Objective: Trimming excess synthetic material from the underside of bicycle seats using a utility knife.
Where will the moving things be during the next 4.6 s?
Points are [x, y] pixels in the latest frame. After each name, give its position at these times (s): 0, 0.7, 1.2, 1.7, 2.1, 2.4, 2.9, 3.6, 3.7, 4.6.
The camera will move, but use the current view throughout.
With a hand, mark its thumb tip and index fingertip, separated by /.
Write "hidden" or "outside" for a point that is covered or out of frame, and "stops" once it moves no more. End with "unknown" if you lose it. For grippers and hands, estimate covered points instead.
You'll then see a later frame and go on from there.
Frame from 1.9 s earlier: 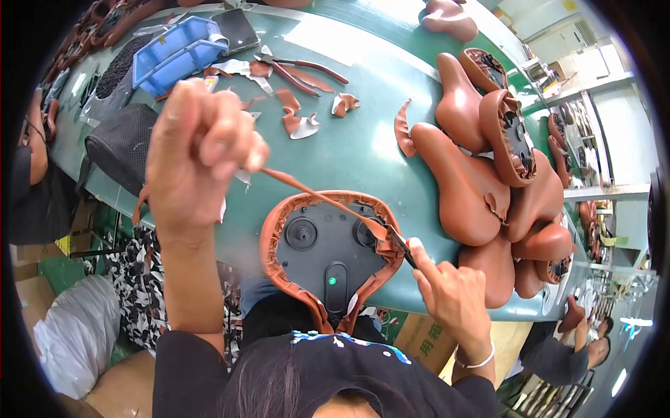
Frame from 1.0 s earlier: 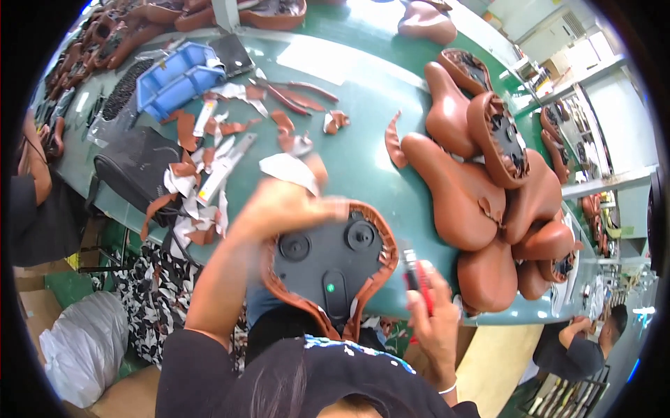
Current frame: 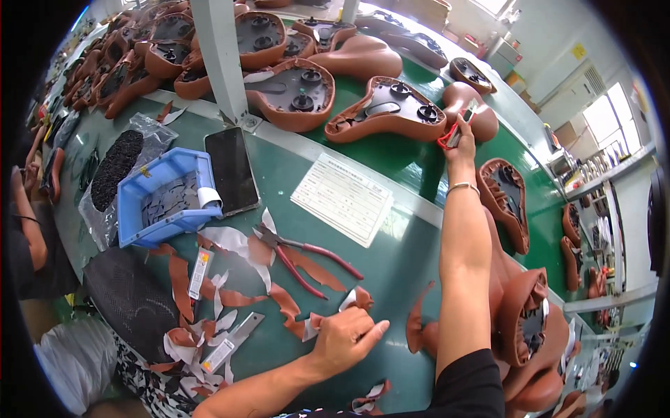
red utility knife: [459, 127] [468, 417] [417, 415] outside [463, 388] outside outside [404, 399] [407, 402] outside
brown bicycle seat: [470, 110] [413, 394] [338, 413] outside outside outside outside stops
brown synthetic leather strip: hidden hidden hidden hidden [403, 395] [375, 401] [322, 393] outside outside outside
left hand: [385, 324]/[367, 333] [411, 364]/[416, 358] [344, 368]/[342, 341] [315, 383]/[304, 368] [278, 390]/[246, 371] [371, 415]/[373, 406] outside outside outside outside
right hand: [459, 114]/[459, 112] outside/[444, 394] outside/[422, 411] outside [425, 399]/[449, 379] outside/[412, 416] outside [424, 403]/[411, 391] [424, 406]/[410, 396] outside

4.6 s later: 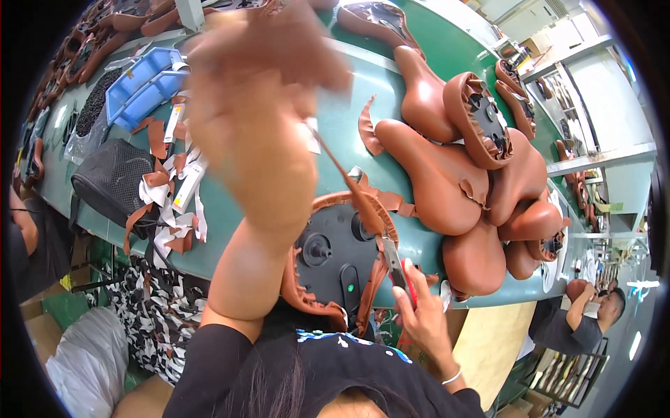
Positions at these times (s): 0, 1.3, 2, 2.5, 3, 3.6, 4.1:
red utility knife: [400, 276] [471, 185] [359, 18] [415, 175] [403, 228] [375, 217] [406, 215]
brown bicycle seat: [340, 259] [275, 13] outside stops
brown bicycle seat: [377, 23] [377, 23] [365, 10] [322, 194] [315, 210] [299, 246] [309, 249]
brown synthetic leather strip: [343, 173] [219, 87] [309, 237] hidden hidden hidden hidden
brown synthetic leather strip: hidden hidden hidden hidden hidden [354, 228] [359, 203]
left hand: [217, 33]/[257, 69] [285, 121]/[295, 137] [334, 127]/[337, 136] [322, 135]/[328, 129] [317, 147]/[327, 133] [257, 198]/[249, 175] [359, 219]/[358, 202]
right hand: [409, 292]/[411, 260] [454, 192]/[475, 168] [341, 15]/[347, 19] [393, 190]/[397, 175] [412, 247]/[386, 224] [366, 238]/[391, 196] [391, 238]/[411, 199]

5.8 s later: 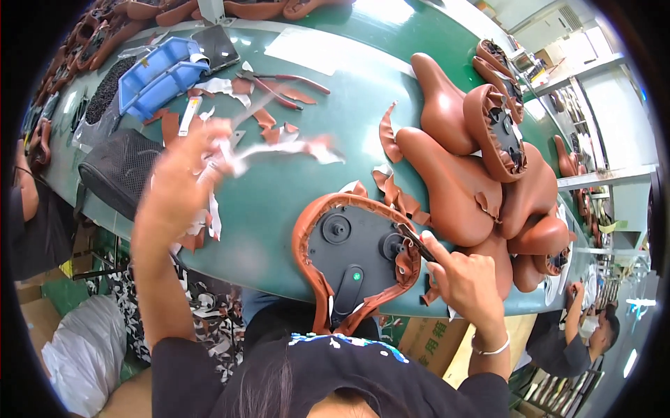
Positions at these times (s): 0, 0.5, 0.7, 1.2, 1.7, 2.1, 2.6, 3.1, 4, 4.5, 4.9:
red utility knife: [421, 247] [413, 243] [404, 281] [430, 220] [547, 220] [521, 94] [495, 32] [320, 264] [378, 287] [464, 189] [427, 229]
brown bicycle seat: [356, 254] [355, 220] [364, 235] [332, 238] [322, 145] [361, 28] stops
brown bicycle seat: [500, 86] [500, 86] [500, 86] [500, 86] [500, 86] [492, 72] [482, 50] [335, 158] [307, 244] [317, 248] [324, 254]
brown synthetic leather strip: [281, 149] [333, 253] [343, 239] [368, 244] [401, 251] [407, 199] [410, 295] stops
brown synthetic leather strip: hidden hidden hidden hidden hidden hidden hidden hidden hidden [412, 200] [357, 205]
left hand: [208, 171]/[207, 138] [336, 253]/[311, 189] [352, 288]/[321, 221] [303, 266]/[289, 212] [271, 124]/[291, 88] [349, 215]/[363, 211] [330, 153]/[326, 152] [304, 147]/[303, 154] [279, 198]/[266, 201] [257, 240]/[222, 219] [366, 217]/[368, 205]
right hand: [431, 269]/[426, 236] [411, 263]/[422, 233] [400, 294]/[415, 269] [421, 234]/[444, 207] [543, 219]/[554, 213] [512, 106]/[521, 100] [487, 47]/[491, 45] [357, 257]/[346, 235] [381, 305]/[386, 272] [435, 198]/[446, 172] [420, 241]/[432, 205]

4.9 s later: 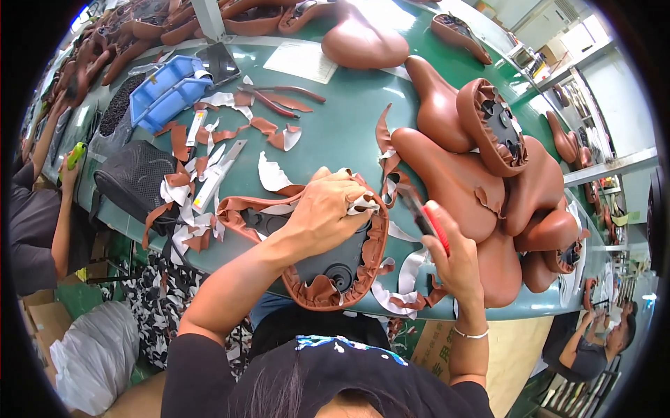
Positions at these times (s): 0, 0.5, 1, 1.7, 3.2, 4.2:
red utility knife: [428, 224] [400, 235] [397, 275] [400, 208] [418, 275] [428, 14]
brown bicycle seat: [325, 246] [328, 235] [331, 237] [333, 244] outside outside
brown bicycle seat: [460, 36] [460, 36] [460, 36] [460, 36] [460, 36] [415, 5]
brown synthetic leather strip: [361, 204] [315, 143] [376, 129] stops
brown synthetic leather strip: hidden hidden hidden [376, 216] [375, 211] [354, 180]
left hand: [368, 213]/[369, 202] [332, 141]/[339, 147] [326, 186]/[305, 175] [367, 224]/[373, 211] [375, 127]/[376, 158] [359, 136]/[348, 153]
right hand: [421, 236]/[432, 199] [405, 255]/[405, 220] [408, 291]/[409, 257] [390, 226]/[408, 188] [426, 302]/[422, 273] [411, 14]/[416, 16]

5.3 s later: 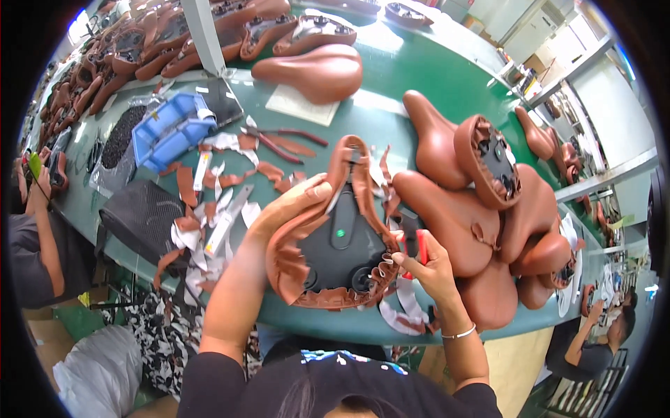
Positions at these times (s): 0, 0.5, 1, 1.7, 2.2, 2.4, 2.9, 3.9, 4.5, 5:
red utility knife: [414, 243] [401, 275] [418, 285] [416, 281] [392, 274] [388, 262] [385, 264] [415, 283] [406, 313] [411, 309]
brown bicycle seat: [333, 240] [330, 266] [315, 295] [322, 288] [322, 286] [322, 286] [310, 259] [338, 300] stops
brown synthetic leather strip: hidden hidden hidden [352, 228] [372, 234] [345, 208] [351, 225] [267, 241] [351, 239] [327, 259]
left hand: [322, 187]/[332, 175] [331, 210]/[315, 193] [281, 252]/[271, 238] [366, 267]/[357, 255] [360, 234]/[360, 228] [340, 207]/[336, 209] [344, 224]/[328, 215] [174, 194]/[204, 206] [336, 168]/[332, 151] [322, 224]/[299, 198]
right hand: [395, 254]/[399, 234] [412, 298]/[400, 274] [396, 302]/[416, 273] [413, 293]/[422, 264] [399, 295]/[399, 266] [397, 287]/[395, 257] [397, 282]/[392, 256] [418, 293]/[402, 272] [413, 337]/[414, 310] [401, 320]/[411, 291]

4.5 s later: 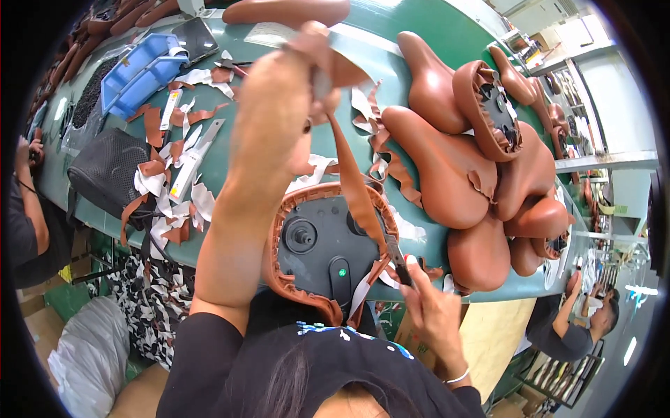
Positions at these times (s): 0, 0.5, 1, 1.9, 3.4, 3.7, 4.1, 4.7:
red utility knife: [400, 265] [406, 261] [375, 242] [503, 164] [385, 248] [426, 247] [430, 174] [382, 234]
brown bicycle seat: [331, 249] [331, 249] [331, 249] [349, 141] hidden hidden hidden hidden
brown bicycle seat: [489, 110] [489, 110] [489, 110] [489, 110] [322, 213] [299, 253] [307, 267] [318, 255]
brown synthetic leather strip: [348, 162] [315, 193] [289, 203] [251, 220] hidden hidden hidden hidden
brown synthetic leather strip: hidden hidden hidden hidden hidden hidden [382, 188] [353, 208]
left hand: [336, 74]/[332, 59] [313, 151]/[287, 121] [271, 209]/[268, 208] [294, 114]/[294, 132] [300, 164]/[294, 159] [273, 197]/[262, 196] [258, 215]/[224, 191] [352, 206]/[347, 212]
right hand: [406, 294]/[409, 262] [394, 272]/[407, 240] [388, 266]/[385, 232] [485, 157]/[488, 148] [383, 266]/[395, 230] [391, 257]/[414, 223] [401, 187]/[416, 163] [396, 259]/[387, 226]

